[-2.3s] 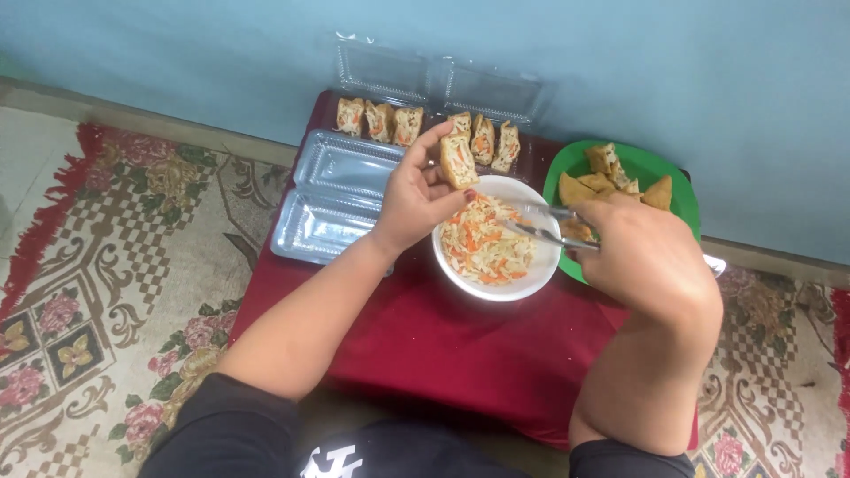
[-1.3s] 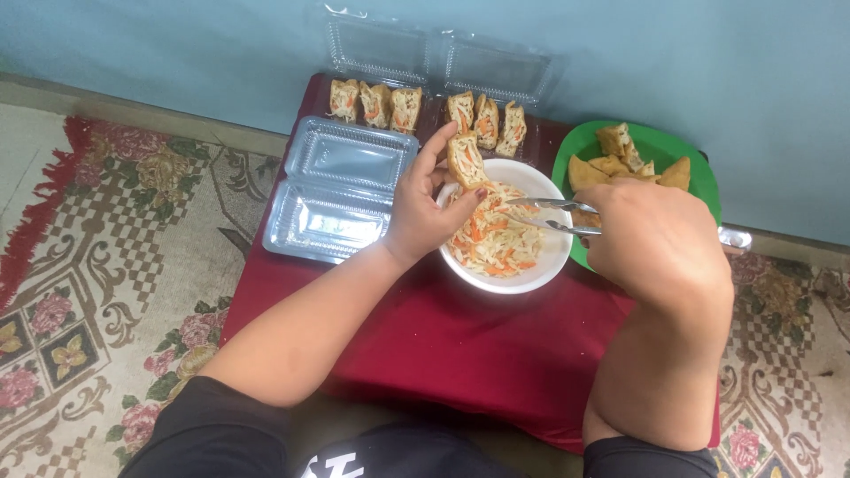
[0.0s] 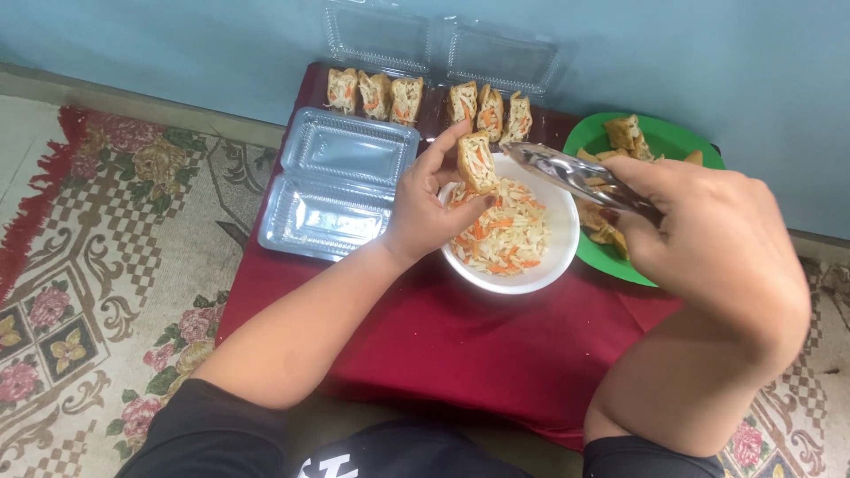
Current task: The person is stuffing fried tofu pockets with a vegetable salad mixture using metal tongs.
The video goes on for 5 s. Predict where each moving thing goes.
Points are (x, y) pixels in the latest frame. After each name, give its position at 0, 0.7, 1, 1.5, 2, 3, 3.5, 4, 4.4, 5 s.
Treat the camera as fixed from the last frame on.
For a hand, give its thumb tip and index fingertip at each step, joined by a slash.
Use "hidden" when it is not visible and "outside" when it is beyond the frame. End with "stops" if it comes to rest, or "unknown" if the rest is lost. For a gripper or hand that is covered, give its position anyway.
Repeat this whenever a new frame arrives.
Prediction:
metal tongs: (591, 182) (548, 189) (558, 179) (548, 185) (568, 194) (550, 194) (582, 194) (567, 206) (574, 206) (574, 201)
left hand: (490, 203)/(466, 124) (490, 205)/(469, 128) (492, 206)/(469, 127) (491, 207)/(472, 129) (491, 207)/(472, 130) (488, 212)/(480, 136) stops
right hand: (636, 223)/(612, 168) (599, 225)/(579, 186) (611, 221)/(590, 166) (600, 221)/(588, 187) (627, 234)/(608, 191) (581, 232)/(583, 188) (641, 238)/(621, 195) (630, 240)/(599, 211) (635, 243)/(607, 196) (636, 238)/(611, 184)

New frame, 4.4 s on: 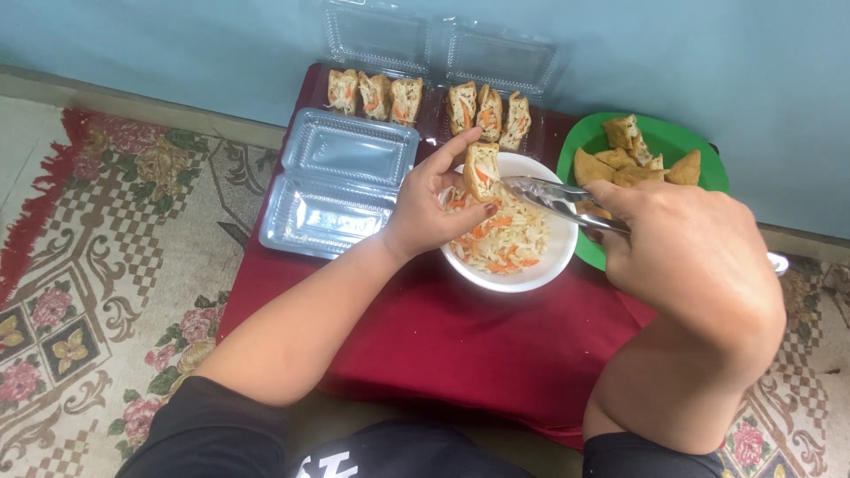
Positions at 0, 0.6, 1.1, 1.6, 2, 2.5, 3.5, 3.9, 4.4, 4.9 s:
stuffed fried tofu pocket: (482, 171) (482, 172) (481, 172) (471, 159) (465, 160) (464, 162) (466, 157) stops
metal tongs: (574, 204) (574, 199) (558, 196) (586, 187) (588, 190) (585, 191) (544, 216) (543, 214) (574, 186) (542, 177)
left hand: (488, 212)/(478, 134) (489, 213)/(478, 135) (487, 214)/(479, 136) (446, 171)/(471, 125) (457, 171)/(465, 128) (454, 174)/(466, 131) (462, 173)/(468, 126) (462, 177)/(463, 117) (468, 196)/(467, 119) (473, 197)/(471, 121)
right hand: (634, 241)/(606, 195) (635, 235)/(610, 182) (606, 231)/(595, 208) (642, 238)/(627, 170) (645, 236)/(628, 177) (644, 236)/(625, 179) (580, 248)/(573, 203) (583, 244)/(564, 207) (625, 227)/(611, 190) (589, 219)/(577, 187)

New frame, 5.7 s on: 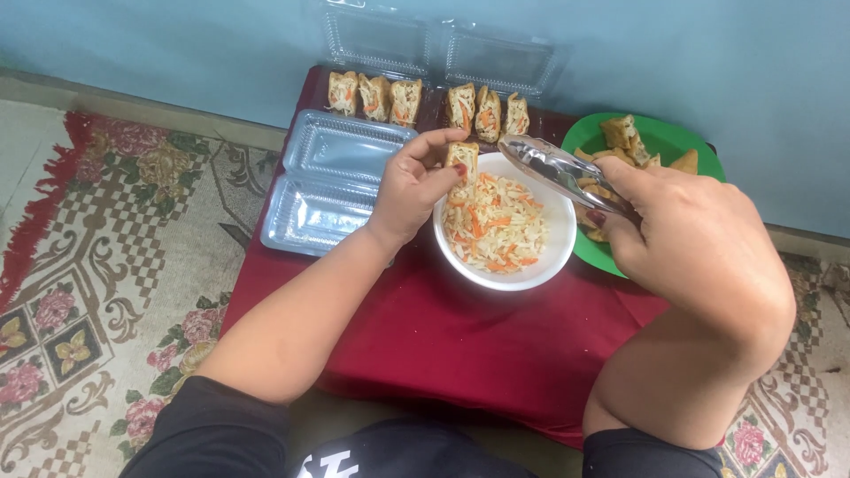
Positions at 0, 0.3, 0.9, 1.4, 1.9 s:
metal tongs: (574, 175) (571, 180) (567, 185) (563, 189) (566, 193)
right hand: (623, 223)/(610, 173) (622, 229)/(607, 172) (619, 232)/(604, 179) (617, 234)/(602, 186) (624, 237)/(616, 211)

